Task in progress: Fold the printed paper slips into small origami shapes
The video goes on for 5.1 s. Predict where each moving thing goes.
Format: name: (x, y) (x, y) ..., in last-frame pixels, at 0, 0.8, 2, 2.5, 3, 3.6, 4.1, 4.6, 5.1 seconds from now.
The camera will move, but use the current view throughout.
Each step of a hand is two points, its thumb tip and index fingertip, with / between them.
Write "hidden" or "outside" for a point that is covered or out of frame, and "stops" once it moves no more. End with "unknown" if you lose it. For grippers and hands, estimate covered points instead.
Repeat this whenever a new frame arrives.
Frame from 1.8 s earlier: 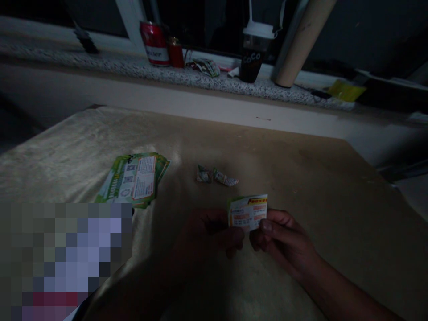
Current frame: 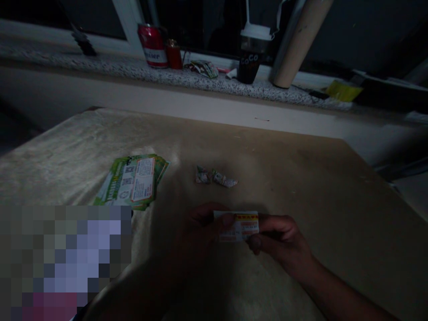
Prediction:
folded printed paper slip: (237, 226) (245, 240) (238, 219) (243, 223) (237, 228) (239, 224) (241, 223) (238, 223) (236, 225)
left hand: (235, 216)/(233, 218) (239, 220)/(235, 227) (238, 243)/(250, 233) (230, 237)/(237, 247) (220, 244)/(234, 248) (231, 226)/(230, 230) (230, 222)/(230, 225) (223, 224)/(221, 229) (224, 222)/(223, 227)
right hand: (250, 245)/(248, 238) (252, 251)/(241, 260) (247, 226)/(245, 229) (251, 229)/(241, 218) (244, 231)/(239, 229) (247, 236)/(238, 227) (243, 237)/(237, 228) (242, 238)/(237, 226) (243, 238)/(234, 219)

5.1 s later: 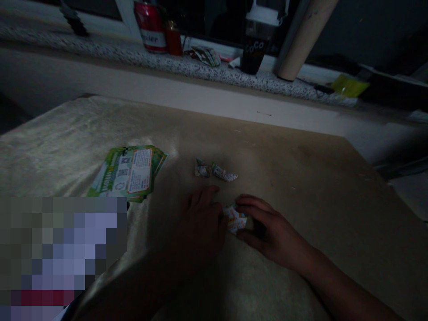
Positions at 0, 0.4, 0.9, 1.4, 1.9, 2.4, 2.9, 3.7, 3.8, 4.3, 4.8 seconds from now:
left hand: (223, 215)/(221, 220) (223, 213)/(222, 218) (220, 212)/(221, 214) (218, 211)/(220, 213) (219, 211)/(221, 213) (227, 210)/(230, 213) (229, 215)/(225, 223) (223, 212)/(222, 220) (222, 212)/(221, 221) (221, 215)/(218, 224) (217, 216)/(218, 224)
right hand: (241, 232)/(233, 213) (240, 232)/(235, 210) (240, 233)/(235, 221) (237, 233)/(234, 221) (239, 232)/(235, 219) (251, 215)/(251, 206) (253, 224)/(253, 214) (243, 220)/(236, 206) (242, 221)/(234, 210) (242, 224)/(236, 223) (236, 227)/(235, 226)

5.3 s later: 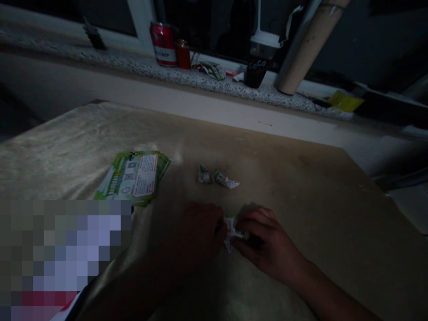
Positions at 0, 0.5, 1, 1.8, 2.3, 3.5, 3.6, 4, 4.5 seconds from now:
right hand: (234, 240)/(234, 234) (232, 243)/(233, 236) (231, 245)/(231, 234) (230, 246)/(229, 231) (230, 247)/(228, 231) (230, 249)/(224, 233) stops

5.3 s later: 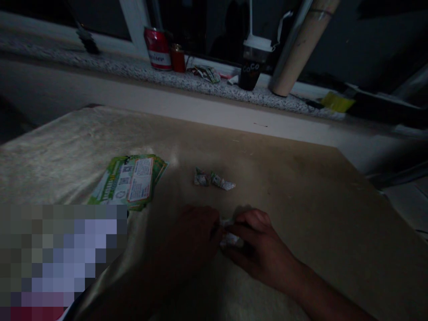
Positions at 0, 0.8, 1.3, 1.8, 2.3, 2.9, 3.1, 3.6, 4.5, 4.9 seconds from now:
left hand: (216, 225)/(216, 233) (215, 224)/(215, 233) (215, 225)/(216, 233) (216, 225)/(216, 233) (217, 230)/(210, 228) (200, 222)/(205, 224) (212, 226)/(214, 231) (214, 232)/(210, 234) (226, 251)/(212, 236) (223, 245)/(211, 237)

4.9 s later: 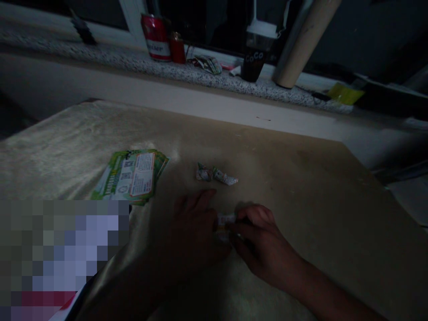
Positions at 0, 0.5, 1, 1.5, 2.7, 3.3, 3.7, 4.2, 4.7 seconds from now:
folded printed paper slip: (225, 227) (226, 227) (224, 226) (234, 228) (231, 226) (235, 222) (239, 218) (244, 233) (237, 229)
left hand: (226, 240)/(214, 231) (220, 235)/(211, 230) (200, 215)/(204, 219) (221, 234)/(229, 234) (219, 234)/(227, 224) (228, 221)/(221, 231) (230, 219)/(228, 233) (225, 246)/(241, 231) (226, 237)/(233, 231)
right hand: (235, 239)/(227, 236) (231, 242)/(224, 230) (229, 244)/(224, 229) (232, 242)/(228, 227) (245, 223)/(243, 227) (246, 225)/(245, 226) (251, 214)/(250, 210) (247, 216)/(240, 217) (243, 223)/(235, 220)

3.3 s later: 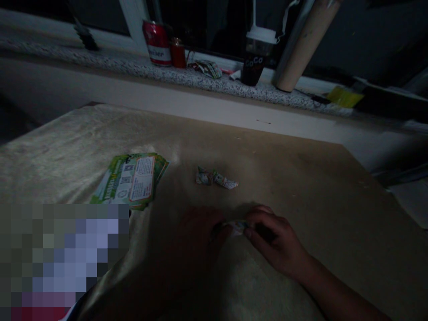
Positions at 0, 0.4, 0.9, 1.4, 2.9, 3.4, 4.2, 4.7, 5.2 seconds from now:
folded printed paper slip: (235, 227) (240, 224) (244, 239) (238, 234) (235, 233) (235, 232) (236, 232) (234, 232) (233, 230)
left hand: (228, 226)/(221, 236) (231, 224)/(228, 238) (225, 252)/(241, 236) (227, 243)/(234, 237) (225, 242)/(230, 233) (223, 239)/(230, 232) (226, 237)/(227, 241) (221, 230)/(221, 231) (219, 229)/(214, 233)
right hand: (247, 230)/(245, 231) (252, 219)/(251, 215) (247, 221)/(240, 222) (244, 228)/(236, 225) (240, 250)/(234, 236) (241, 246)/(233, 235) (241, 246)/(234, 233) (243, 233)/(240, 235) (243, 231)/(245, 236)

